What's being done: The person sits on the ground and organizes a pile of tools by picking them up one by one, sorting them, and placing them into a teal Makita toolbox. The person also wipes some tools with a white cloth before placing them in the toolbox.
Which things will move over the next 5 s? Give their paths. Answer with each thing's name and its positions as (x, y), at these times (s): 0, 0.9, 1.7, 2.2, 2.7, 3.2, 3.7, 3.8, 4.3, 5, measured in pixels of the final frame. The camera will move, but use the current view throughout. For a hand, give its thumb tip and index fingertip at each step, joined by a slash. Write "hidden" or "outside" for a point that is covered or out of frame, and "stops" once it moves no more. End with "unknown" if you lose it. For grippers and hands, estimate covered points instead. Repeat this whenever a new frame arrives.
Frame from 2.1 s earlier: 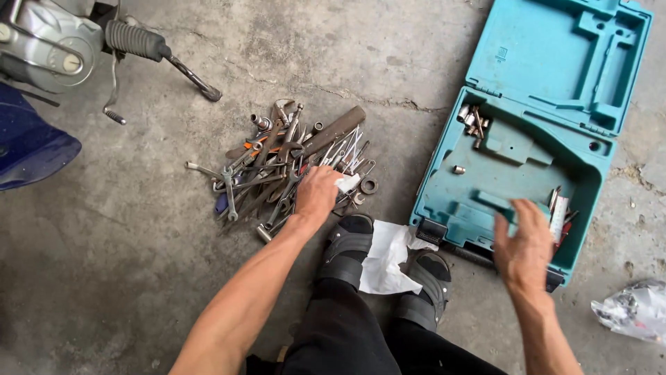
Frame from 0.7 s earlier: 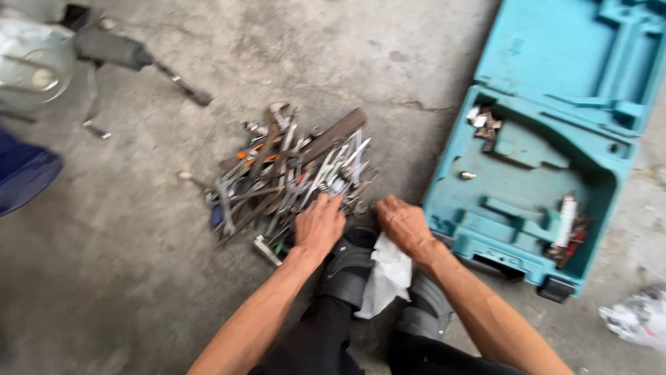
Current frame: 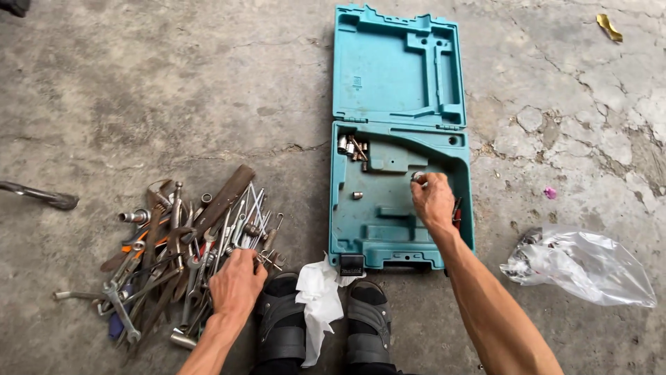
thick steel ring: (418, 178) (432, 177) stops
long chrome socket: hidden (304, 224) (350, 173) stops
dark hooked spring: hidden hidden hidden (272, 239) (304, 242) (307, 251) (312, 249) (306, 253) (362, 202) (358, 185)
left hand: (262, 266)/(252, 256) (287, 226)/(286, 222) (263, 268)/(258, 255) (275, 254)/(266, 251) (298, 258)/(287, 257) (255, 243)/(252, 224) (236, 239)/(234, 233) (242, 241)/(237, 238) (234, 241)/(236, 244) (338, 227)/(334, 211)
right hand: (414, 183)/(417, 183) (312, 234)/(310, 214) (363, 203)/(362, 195) (329, 225)/(327, 209) (295, 240)/(292, 233) (299, 258)/(296, 247) (296, 252)/(298, 249) (295, 249)/(292, 246) (354, 198)/(360, 191) (349, 200)/(349, 203)

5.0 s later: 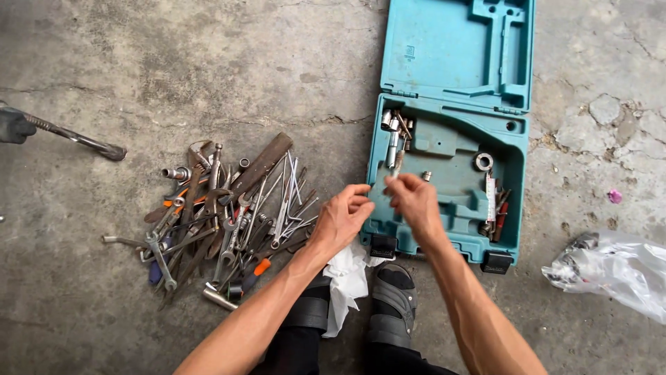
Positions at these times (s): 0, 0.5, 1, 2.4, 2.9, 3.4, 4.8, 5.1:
bunch of white zip ties: (291, 193) (291, 193) (287, 193) (281, 204) (277, 208) (246, 216) (368, 289) (413, 300)
short thin metal pin: hidden hidden hidden hidden hidden hidden (423, 231) (375, 214)
large silver hex key: hidden hidden hidden (287, 192) (293, 191) (288, 185) (296, 220) (296, 220)
left hand: (373, 206)/(370, 188) (281, 202)/(276, 196) (297, 178)/(287, 175) (289, 231)/(285, 227) (287, 235)/(285, 235) (267, 230)/(267, 228) (378, 257)/(373, 244) (408, 255)/(396, 240)
right hand: (387, 179)/(386, 182) (377, 187)/(376, 176) (326, 232)/(326, 223) (325, 239)/(329, 229) (316, 231)/(319, 229) (293, 220)/(300, 219) (416, 281)/(413, 256) (421, 277)/(422, 255)

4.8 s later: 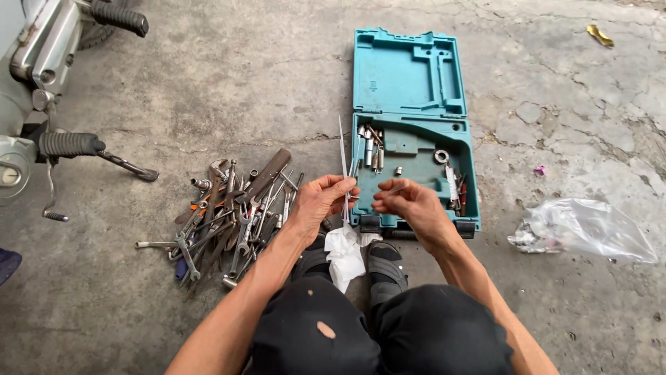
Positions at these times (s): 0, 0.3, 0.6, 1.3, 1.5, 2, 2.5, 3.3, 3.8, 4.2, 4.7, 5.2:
bunch of white zip ties: (344, 172) (362, 169) (362, 170) (350, 181) (369, 194) (362, 188) (372, 202) (362, 192) (360, 173) (388, 197) (406, 190) (386, 193)
short thin metal pin: (393, 192) (353, 180) (362, 188) hidden hidden hidden (374, 178) stops
left hand: (354, 179)/(352, 180) (374, 178)/(367, 177) (376, 182)/(370, 180) (360, 190)/(357, 191) (370, 198)/(366, 197) (375, 191)/(373, 189) (379, 208)/(379, 202) (367, 195)/(370, 186) (364, 184)/(367, 174) (387, 207)/(392, 204) (369, 191)/(383, 196) (360, 174)/(377, 191)
right hand: (383, 199)/(380, 185) (383, 187)/(383, 177) (382, 193)/(384, 181) (396, 199)/(396, 199) (382, 196)/(381, 195) (377, 194)/(373, 192) (395, 172)/(396, 164) (443, 163)/(440, 157) (369, 215)/(357, 206) (396, 191)/(386, 177) (409, 183)/(399, 181) (378, 197)/(370, 201)

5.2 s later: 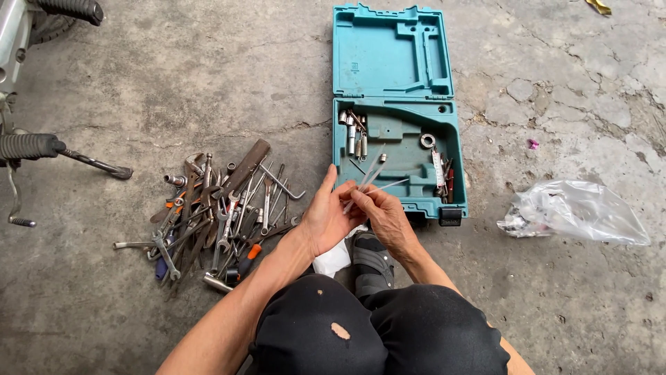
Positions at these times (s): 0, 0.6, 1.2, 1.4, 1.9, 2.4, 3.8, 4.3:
bunch of white zip ties: (365, 185) (347, 194) (446, 167) (440, 170) stops
large silver hex key: (281, 184) (281, 184) (281, 184) (281, 184) (281, 184) (281, 184) (273, 207) hidden
left hand: (334, 167)/(356, 183) (359, 196)/(364, 191) (359, 198)/(344, 188) (355, 200)/(342, 191) (295, 224)/(293, 218) (287, 199)/(280, 200) (269, 225)/(268, 222) (271, 226)/(272, 227)
right hand: (354, 191)/(346, 195) (357, 211)/(351, 223) (447, 182)/(445, 184) (447, 185)/(452, 189) (369, 175)/(371, 173) (353, 183)/(355, 186) (385, 196)/(384, 191) (385, 200)/(384, 195)

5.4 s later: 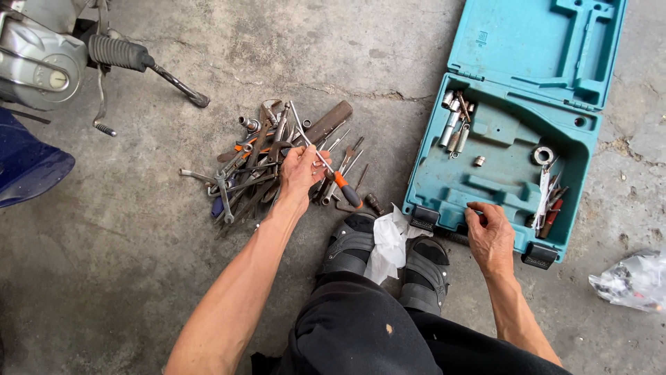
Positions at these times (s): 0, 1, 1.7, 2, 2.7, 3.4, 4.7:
large silver hex key: (300, 127) (424, 166) (424, 174) (424, 174) (428, 178) (456, 207) (454, 195)
orange and black screwdriver: (339, 179) (457, 190) (499, 181) (490, 176) (482, 193) (546, 300) (558, 290)
left hand: (313, 145)/(313, 149) (424, 182)/(426, 183) (422, 188)/(424, 188) (423, 189)/(425, 189) (424, 198)/(425, 195) (459, 232)/(450, 226) (357, 199)/(352, 195)
right hand: (469, 212)/(469, 206) (460, 194)/(452, 192) (491, 178)/(487, 183) (482, 172)/(480, 178) (470, 192)/(473, 193) (525, 293)/(533, 301) (444, 204)/(444, 203)

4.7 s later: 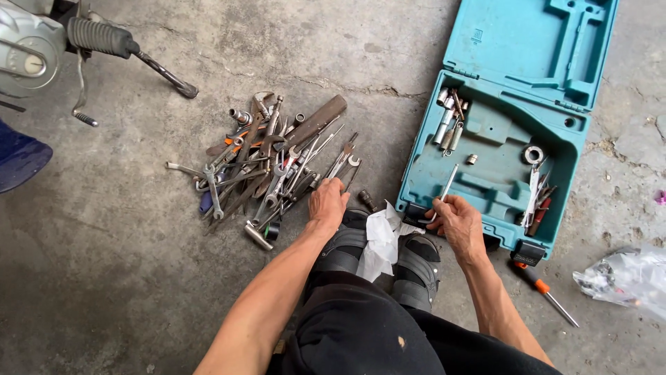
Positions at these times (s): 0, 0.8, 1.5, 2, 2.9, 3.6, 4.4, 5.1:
large silver hex key: (445, 192) (446, 190) (448, 189) (449, 187) (453, 186) (455, 187) (456, 185) (461, 161)
thin dark needle file: (348, 179) (428, 150) (428, 150) (428, 150) (428, 150) hidden hidden hidden
bunch of small wrench and slim metal tools: (342, 165) (342, 165) (345, 156) (352, 154) (398, 158) (420, 154) (430, 151) (443, 171)
left hand: (349, 195)/(344, 191) (396, 179)/(392, 170) (340, 179)/(332, 167) (346, 173)/(341, 171) (413, 163)/(410, 160) (431, 152)/(427, 148) (430, 153)/(430, 139) (409, 176)/(413, 167)
right hand: (436, 201)/(436, 200) (437, 202)/(434, 200) (439, 201)/(436, 199) (441, 199)/(438, 198) (443, 197)/(439, 196) (446, 197)/(440, 195) (446, 195)/(440, 194) (449, 174)/(444, 174)

